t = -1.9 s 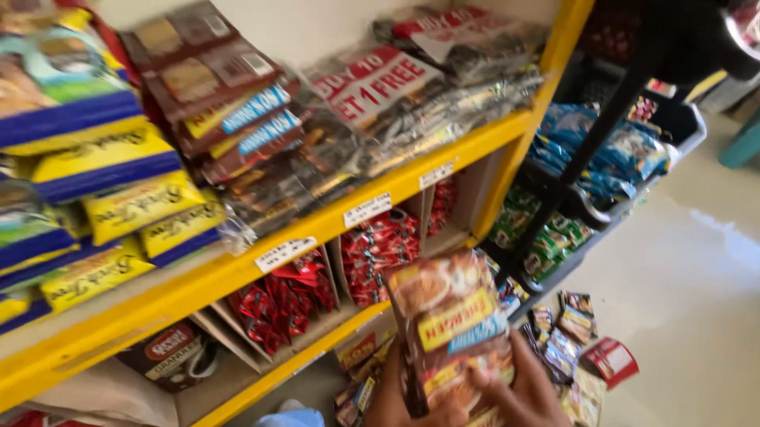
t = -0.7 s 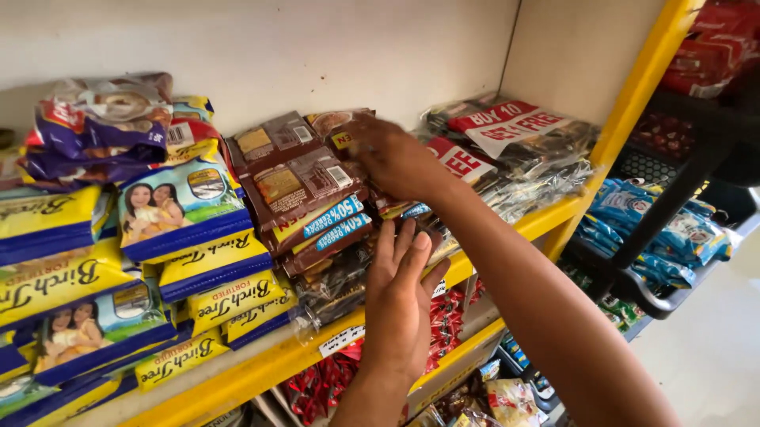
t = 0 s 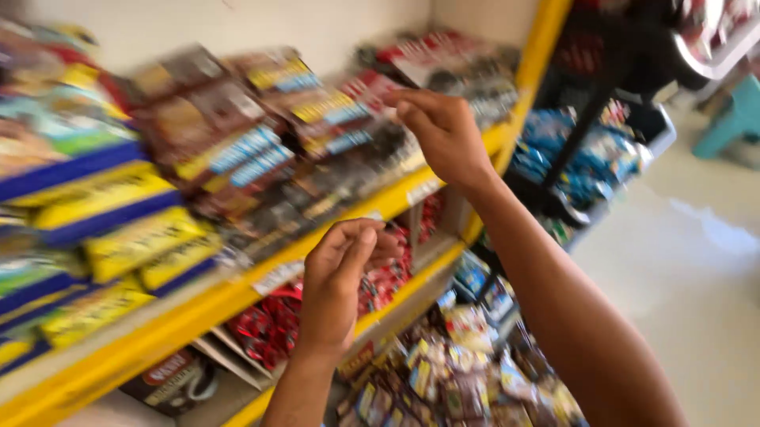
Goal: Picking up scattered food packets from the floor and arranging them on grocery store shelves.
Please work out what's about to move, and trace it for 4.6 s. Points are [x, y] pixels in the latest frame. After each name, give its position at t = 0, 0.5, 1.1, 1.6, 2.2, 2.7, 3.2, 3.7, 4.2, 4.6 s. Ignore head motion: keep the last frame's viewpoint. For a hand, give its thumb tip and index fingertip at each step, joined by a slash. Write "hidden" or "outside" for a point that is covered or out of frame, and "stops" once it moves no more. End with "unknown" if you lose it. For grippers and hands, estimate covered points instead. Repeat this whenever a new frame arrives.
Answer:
brown Energen sachet bundle: hidden [472, 395] [466, 397] [458, 406] [469, 395] [462, 416] [443, 421] [498, 355] [392, 40] [354, 69]
left hand: [365, 234]/[378, 227] [412, 408]/[412, 408] outside outside [458, 413]/[427, 388] [451, 400]/[441, 388] [425, 392]/[420, 385] [477, 332]/[457, 297] [425, 136]/[401, 104] [418, 120]/[403, 110]
right hand: [400, 109]/[389, 100] [498, 311]/[489, 306] [464, 405]/[489, 378] [461, 408]/[487, 392] [474, 375]/[476, 369] [465, 407]/[472, 384] outside/[461, 405] [522, 357]/[523, 336] [433, 21]/[414, 25] [369, 70]/[393, 68]

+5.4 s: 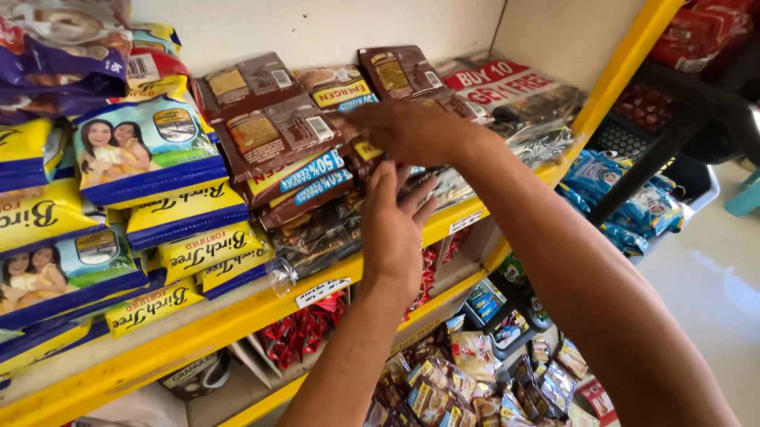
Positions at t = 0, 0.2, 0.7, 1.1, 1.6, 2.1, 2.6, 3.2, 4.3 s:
left hand: [389, 171]/[393, 155] [378, 173]/[397, 159] [413, 204]/[413, 181] [451, 341]/[459, 345] outside outside outside outside outside
right hand: [367, 137]/[349, 117] [365, 154]/[344, 128] [464, 226]/[453, 191] [514, 310]/[509, 299] outside/[459, 426] outside/[435, 422] outside outside outside

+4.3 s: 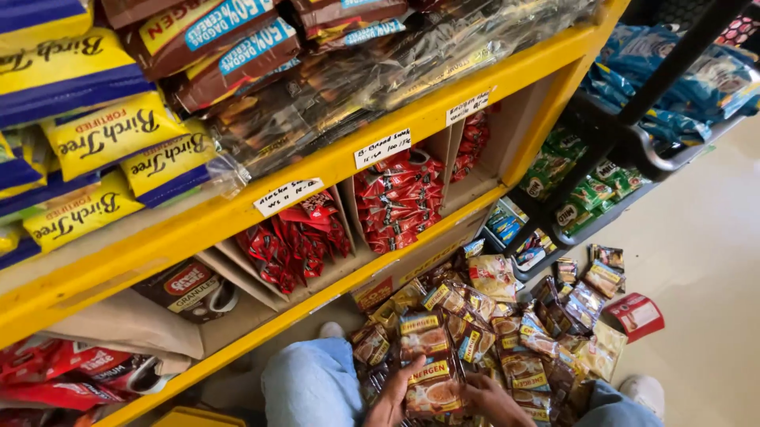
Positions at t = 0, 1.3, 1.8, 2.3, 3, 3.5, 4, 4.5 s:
brown Energen sachet bundle: [427, 362] [417, 118] outside outside outside stops
brown Energen sachet bundle: [468, 338] [468, 338] [468, 338] [468, 338] [468, 338] [468, 338] [468, 338] [448, 315]
left hand: [422, 355]/[433, 354] [378, 153]/[376, 75] outside outside/[190, 2] [221, 93]/[246, 67] [427, 309]/[429, 309] [443, 355]/[443, 358] [443, 380]/[440, 379]
right hand: [456, 384]/[455, 381] [487, 167]/[518, 47] outside outside outside [546, 218]/[540, 213] [483, 362]/[485, 364] [448, 329]/[451, 315]

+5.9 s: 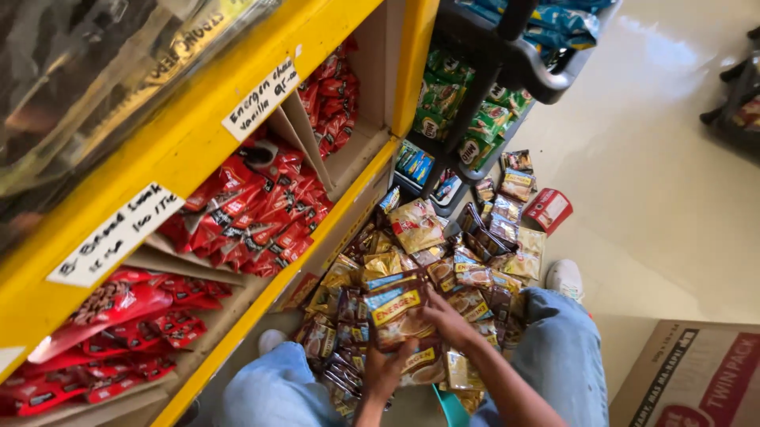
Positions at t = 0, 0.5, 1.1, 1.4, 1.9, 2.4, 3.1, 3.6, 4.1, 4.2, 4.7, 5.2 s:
brown Energen sachet bundle: [404, 330] [392, 346] [404, 324] [220, 218] hidden outside hidden hidden hidden hidden hidden hidden
left hand: [410, 340]/[389, 312] [391, 345]/[392, 334] [402, 425]/[367, 315] outside/[130, 201] unknown
right hand: [413, 315]/[408, 294] [407, 376]/[415, 332] [435, 369]/[433, 289] [362, 312]/[354, 118] unknown

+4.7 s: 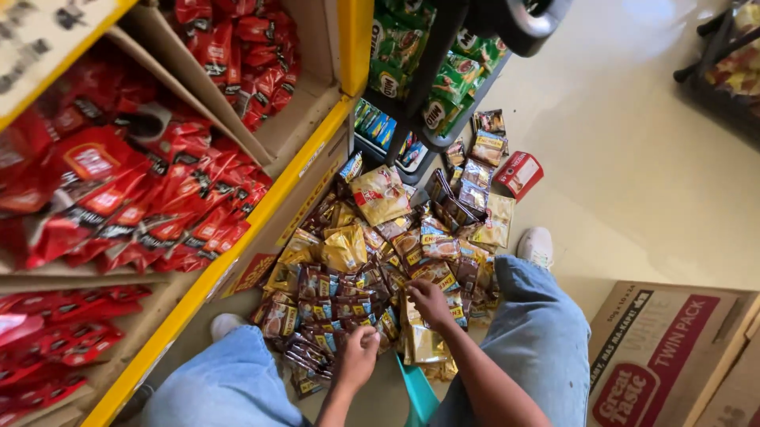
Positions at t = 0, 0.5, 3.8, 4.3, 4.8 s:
brown Energen sachet bundle: [454, 204] [447, 200] outside hidden hidden
left hand: [377, 335]/[374, 332] [378, 350]/[374, 346] outside unknown
right hand: [409, 290]/[406, 289] [445, 226]/[468, 195] [414, 290]/[396, 153] unknown

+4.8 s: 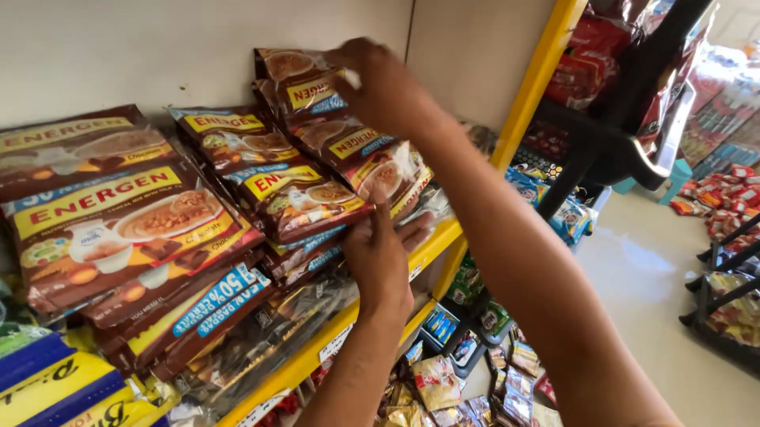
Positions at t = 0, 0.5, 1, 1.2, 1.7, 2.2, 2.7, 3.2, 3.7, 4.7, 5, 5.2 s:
left hand: [379, 195]/[400, 195] [404, 249]/[408, 233] [423, 336]/[436, 335] [408, 378]/[418, 379] outside outside outside outside outside outside outside outside
right hand: [330, 100]/[333, 80] [327, 143]/[323, 127] [417, 209]/[417, 188] [490, 248]/[484, 232] [500, 335]/[496, 330] outside outside/[499, 422] outside outside outside outside outside

